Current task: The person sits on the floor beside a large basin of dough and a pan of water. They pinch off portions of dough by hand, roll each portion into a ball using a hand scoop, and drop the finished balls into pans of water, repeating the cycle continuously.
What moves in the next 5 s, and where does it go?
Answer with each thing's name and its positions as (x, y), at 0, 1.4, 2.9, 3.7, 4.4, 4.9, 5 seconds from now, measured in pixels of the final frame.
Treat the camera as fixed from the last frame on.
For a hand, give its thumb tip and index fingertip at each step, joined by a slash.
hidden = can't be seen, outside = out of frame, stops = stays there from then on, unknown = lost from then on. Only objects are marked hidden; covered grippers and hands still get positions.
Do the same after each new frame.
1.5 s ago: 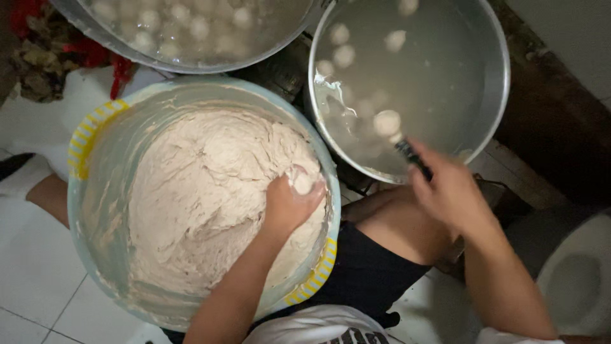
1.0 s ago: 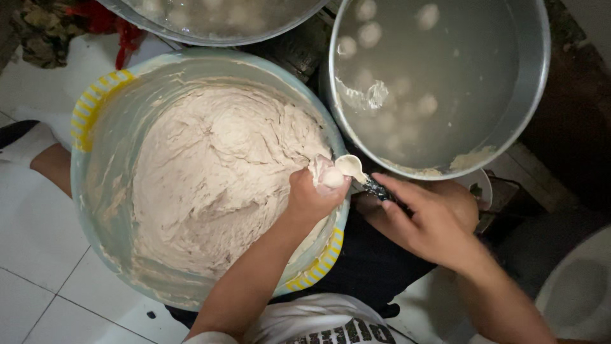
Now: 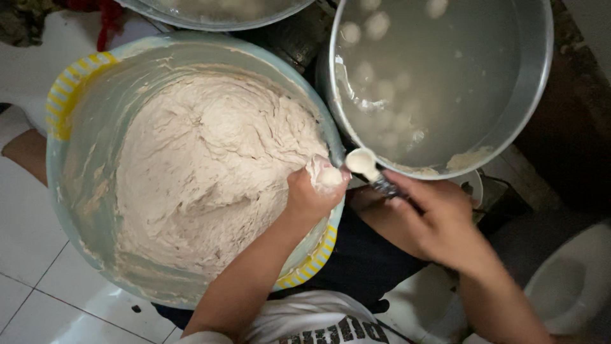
black-handled scoop: (375, 177) (357, 189) (358, 183) (381, 169) (397, 138) (379, 167) (367, 173)
left hand: (347, 170)/(331, 171) (347, 176)/(335, 172) (350, 169)/(336, 166) (348, 162)/(334, 163) (344, 165)/(324, 156) (345, 164)/(332, 164) (347, 166)/(333, 167)
right hand: (399, 201)/(393, 172) (378, 212)/(370, 185) (380, 205)/(373, 181) (405, 190)/(399, 165) (412, 170)/(404, 139) (402, 189)/(397, 159) (388, 199)/(382, 169)

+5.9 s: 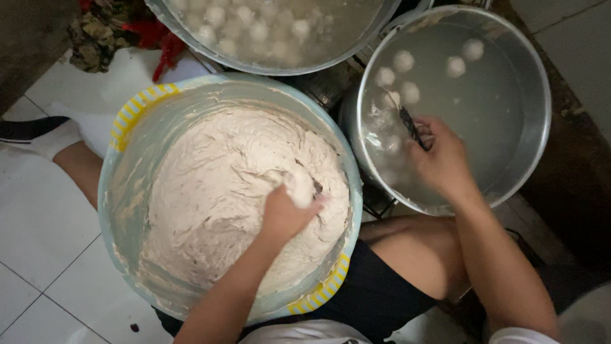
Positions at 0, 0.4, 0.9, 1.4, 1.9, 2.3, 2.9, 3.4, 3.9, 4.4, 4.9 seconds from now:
black-handled scoop: (402, 113) (412, 165) (368, 204) (414, 164) (366, 208) (415, 139) (364, 212) (405, 118) (397, 184) (372, 199) (407, 174)
small dough ball: hidden hidden hidden hidden (351, 193) (394, 127) hidden hidden hidden hidden hidden
left hand: (330, 193)/(295, 180) (362, 184)/(351, 183) (353, 199)/(334, 186) (353, 185)/(343, 186) (360, 199)/(346, 191) (356, 190)/(344, 184) (360, 192)/(350, 191) (351, 194)/(331, 173) (361, 187)/(348, 190) (354, 195)/(338, 185) (358, 183)/(347, 185)
right hand: (407, 139)/(413, 111) (424, 191)/(417, 173) (396, 225)/(381, 200) (424, 195)/(418, 170) (386, 232)/(373, 206) (428, 169)/(426, 135) (384, 235)/(370, 208) (406, 143)/(407, 118) (417, 205)/(408, 179) (397, 220)/(382, 197) (424, 198)/(417, 170)

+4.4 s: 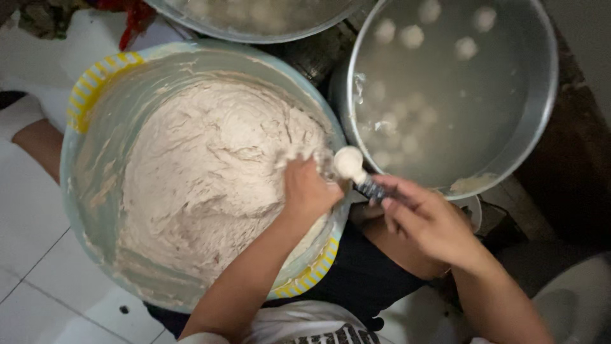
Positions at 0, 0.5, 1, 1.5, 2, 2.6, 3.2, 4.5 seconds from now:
black-handled scoop: (363, 181) (400, 154) (360, 183) (432, 110) (357, 194) (447, 107) (355, 196) (357, 194)
small dough ball: hidden hidden hidden hidden (340, 179) (414, 93) hidden hidden
left hand: (344, 176)/(328, 165) (349, 163)/(336, 166) (346, 174)/(327, 160) (346, 165)/(338, 165) (350, 183)/(342, 175) (346, 170)/(337, 168) (350, 180)/(336, 175) (345, 180)/(330, 175)
right hand: (388, 202)/(373, 179) (416, 179)/(411, 150) (386, 202)/(371, 177) (434, 145)/(433, 117) (379, 216)/(364, 189) (447, 142)/(450, 112) (375, 219)/(360, 191) (379, 211)/(366, 188)

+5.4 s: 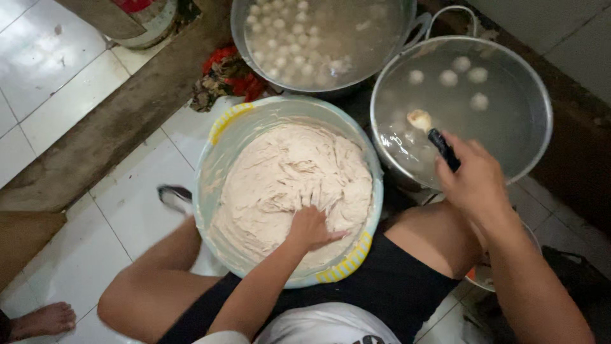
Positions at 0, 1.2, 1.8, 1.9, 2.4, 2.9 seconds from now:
black-handled scoop: (432, 135) (365, 194) stops
light blue basin of dough with yellow handles: (288, 190) (288, 190) (297, 197) (302, 197) (267, 185) (207, 150)
left hand: (358, 232)/(323, 217) (295, 220)/(283, 206) (288, 238)/(280, 224) (288, 244)/(280, 231) (284, 241)/(274, 231) (264, 206)/(253, 203)
right hand: (437, 160)/(442, 130) (388, 199)/(389, 187) (326, 205)/(326, 202) (322, 207)/(321, 204) (295, 207)/(294, 206) (228, 152)/(226, 154)

